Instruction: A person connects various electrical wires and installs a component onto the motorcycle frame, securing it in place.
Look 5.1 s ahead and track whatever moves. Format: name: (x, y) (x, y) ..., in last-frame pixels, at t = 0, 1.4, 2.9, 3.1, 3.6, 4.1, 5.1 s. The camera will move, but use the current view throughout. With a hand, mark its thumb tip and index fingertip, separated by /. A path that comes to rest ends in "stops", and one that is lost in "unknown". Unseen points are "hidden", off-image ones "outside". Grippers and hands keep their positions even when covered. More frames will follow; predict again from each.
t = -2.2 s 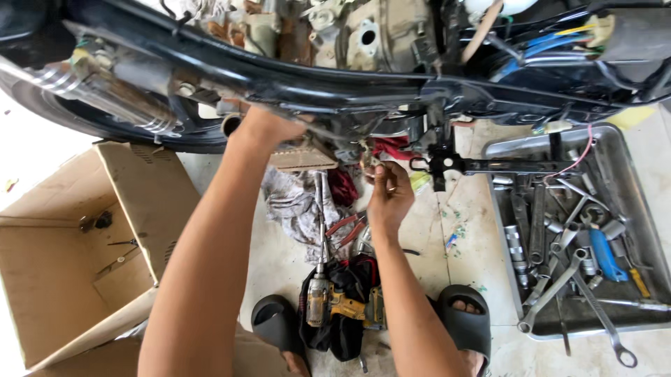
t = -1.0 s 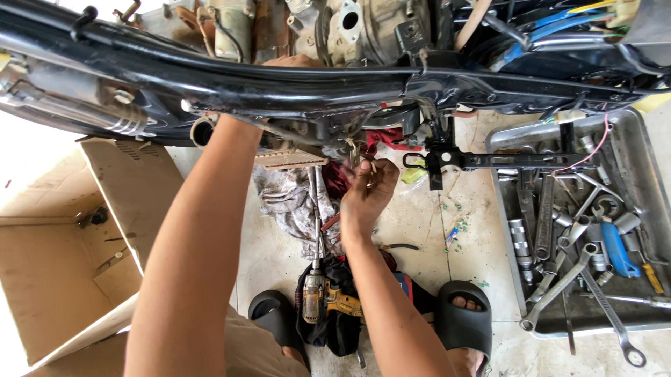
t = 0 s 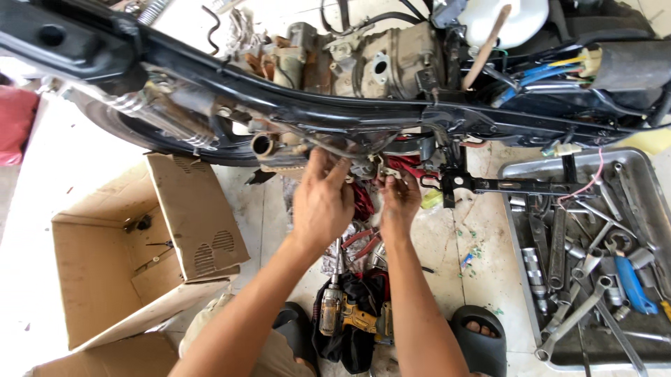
wire harness with white connector: (384, 170) (381, 165) (386, 158) (389, 156) (375, 157) (378, 161) (379, 154)
left hand: (347, 192)/(355, 165) (358, 195)/(363, 160) (365, 194)/(385, 166) (366, 192)/(383, 156) (340, 184)/(348, 166) (360, 193)/(359, 165) (367, 175)/(363, 150)
right hand: (391, 182)/(397, 173) (390, 175)/(398, 168) (390, 162)/(393, 156) (379, 163)/(382, 153) (379, 163)/(378, 153) (373, 164)/(381, 158) (379, 159)/(391, 145)

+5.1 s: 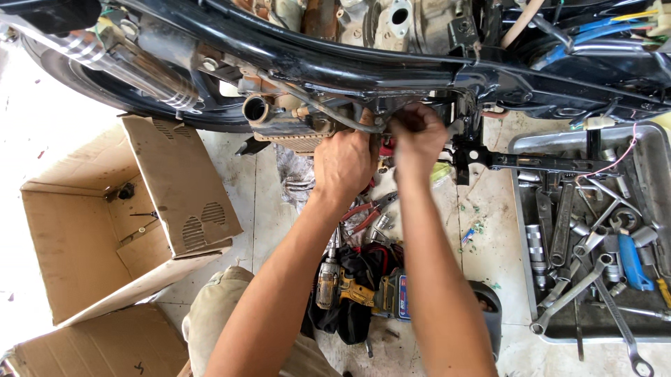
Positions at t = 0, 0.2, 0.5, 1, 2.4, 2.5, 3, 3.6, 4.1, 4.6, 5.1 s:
left hand: (372, 145)/(368, 115) (375, 151)/(371, 114) (372, 146)/(366, 120) (378, 144)/(371, 119) (375, 161)/(383, 138) (375, 159)/(380, 137) (370, 151)/(364, 114) (370, 137)/(369, 122) (371, 139)/(359, 137) (364, 153)/(355, 133) (378, 146)/(364, 127)
right hand: (386, 126)/(401, 111) (386, 123)/(391, 119) (381, 124)/(382, 118) (383, 123)/(388, 120) (384, 130)/(386, 125) (384, 128)/(385, 124) (385, 122)/(387, 120) (379, 125)/(377, 119) (380, 126)/(384, 127) (373, 122)/(377, 121) (368, 122)/(372, 120)

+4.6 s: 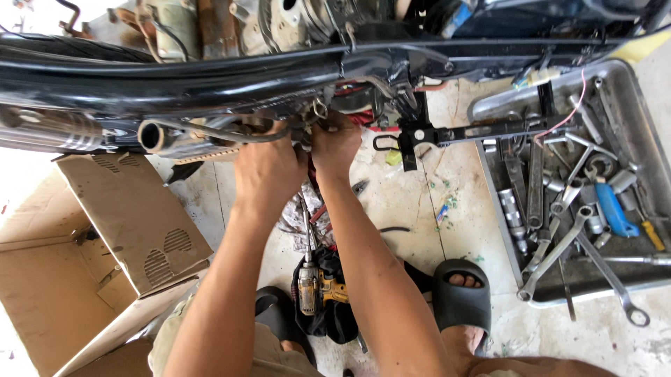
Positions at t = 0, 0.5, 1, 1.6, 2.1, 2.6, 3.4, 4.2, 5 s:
wire harness with white connector: (318, 111) (313, 125) (317, 121) (319, 120) (318, 116) (329, 128) (326, 126) (301, 137) (274, 144)
left hand: (300, 156)/(288, 136) (309, 148)/(294, 129) (305, 155)/(294, 120) (303, 147)/(305, 129) (301, 146)/(291, 144) (284, 138)/(284, 129) (287, 134)/(287, 133) (269, 154)/(264, 148) (149, 157)/(142, 129)
right hand: (309, 118)/(316, 116) (302, 120)/(309, 116) (305, 116)/(311, 113) (311, 132)/(314, 117) (316, 133)/(313, 120) (312, 135)/(315, 118) (315, 132)/(318, 116) (314, 161)/(310, 151) (286, 149)/(274, 162)

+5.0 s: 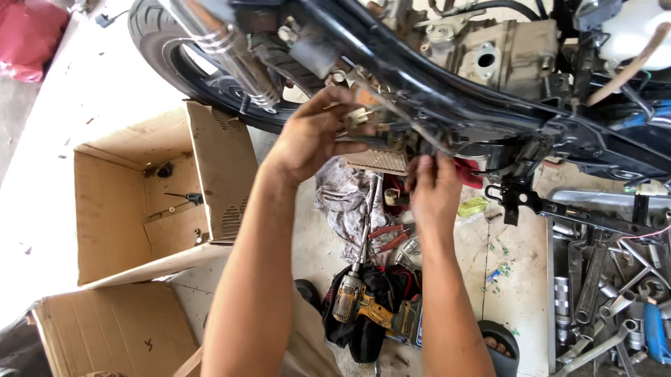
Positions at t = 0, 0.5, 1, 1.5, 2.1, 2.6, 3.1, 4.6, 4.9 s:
wire harness with white connector: (417, 155) (441, 154) hidden hidden hidden (454, 150) (438, 169) (443, 148) (443, 145)
left hand: (343, 127)/(351, 105) (397, 91)/(403, 74) (424, 79)/(398, 80) (427, 95)/(411, 91) (383, 120)/(379, 113) (454, 77)/(454, 64) (438, 101)/(445, 86) (448, 86)/(447, 88) (445, 94)/(449, 92)
right hand: (426, 163)/(410, 169) (444, 162)/(448, 154) (442, 143)/(438, 150) (442, 126)/(449, 131) (446, 142)/(445, 148) (432, 165)/(475, 146) (435, 173)/(430, 171) (437, 164)/(455, 152) (435, 163)/(461, 149)

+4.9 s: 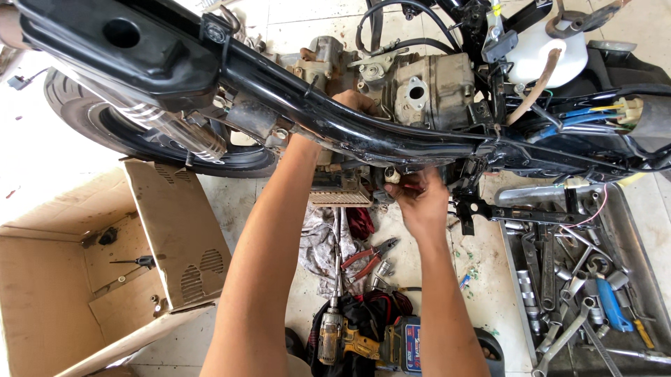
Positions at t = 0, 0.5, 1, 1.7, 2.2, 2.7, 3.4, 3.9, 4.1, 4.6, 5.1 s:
wire harness with white connector: (392, 175) (395, 170) (396, 174) (399, 172) (398, 178) (399, 182) (400, 188) (408, 193) (402, 196) (388, 195) (394, 198)
left hand: (384, 128)/(388, 126) (375, 129)/(383, 127) (393, 129)/(390, 122) (390, 116)/(383, 122) (366, 130)/(378, 128) (345, 77)/(379, 91) (366, 95)/(347, 94) (341, 162)/(343, 155) (370, 211)/(359, 207) (389, 221)/(386, 214) (389, 200)/(391, 196)
right hand: (388, 193)/(409, 176) (389, 185)/(401, 186) (384, 181)/(396, 187) (391, 170)/(395, 183) (392, 172)/(390, 181) (396, 176)/(413, 167) (387, 199)/(403, 182) (405, 197)/(403, 190) (395, 206)/(402, 190) (397, 211)/(400, 197) (398, 225)/(404, 194)

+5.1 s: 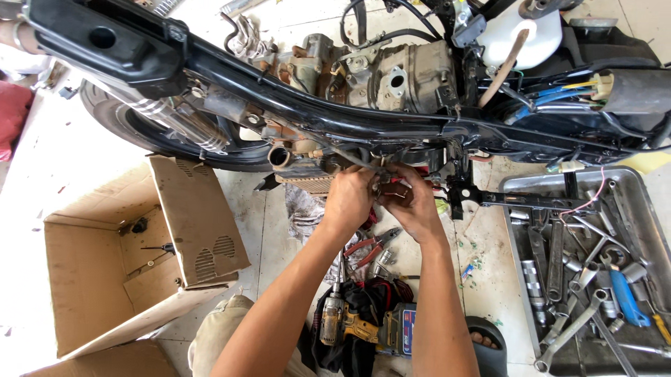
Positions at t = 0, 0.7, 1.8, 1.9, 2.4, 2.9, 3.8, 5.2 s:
wire harness with white connector: (380, 180) (384, 172) (384, 168) (385, 169) (393, 169) (404, 170) (409, 163) (396, 161)
left hand: (376, 183)/(379, 180) (374, 175)/(378, 174) (357, 170)/(358, 164) (350, 167)/(349, 162) (354, 161)/(351, 147) (375, 155)/(366, 144) (382, 155)/(368, 141) (379, 147)/(380, 159)
right hand: (382, 206)/(388, 175) (387, 193)/(400, 163) (386, 172)/(386, 165) (388, 173)/(388, 163) (395, 176)/(395, 168) (403, 174)/(400, 171) (415, 168)/(410, 163) (396, 172)/(392, 163)

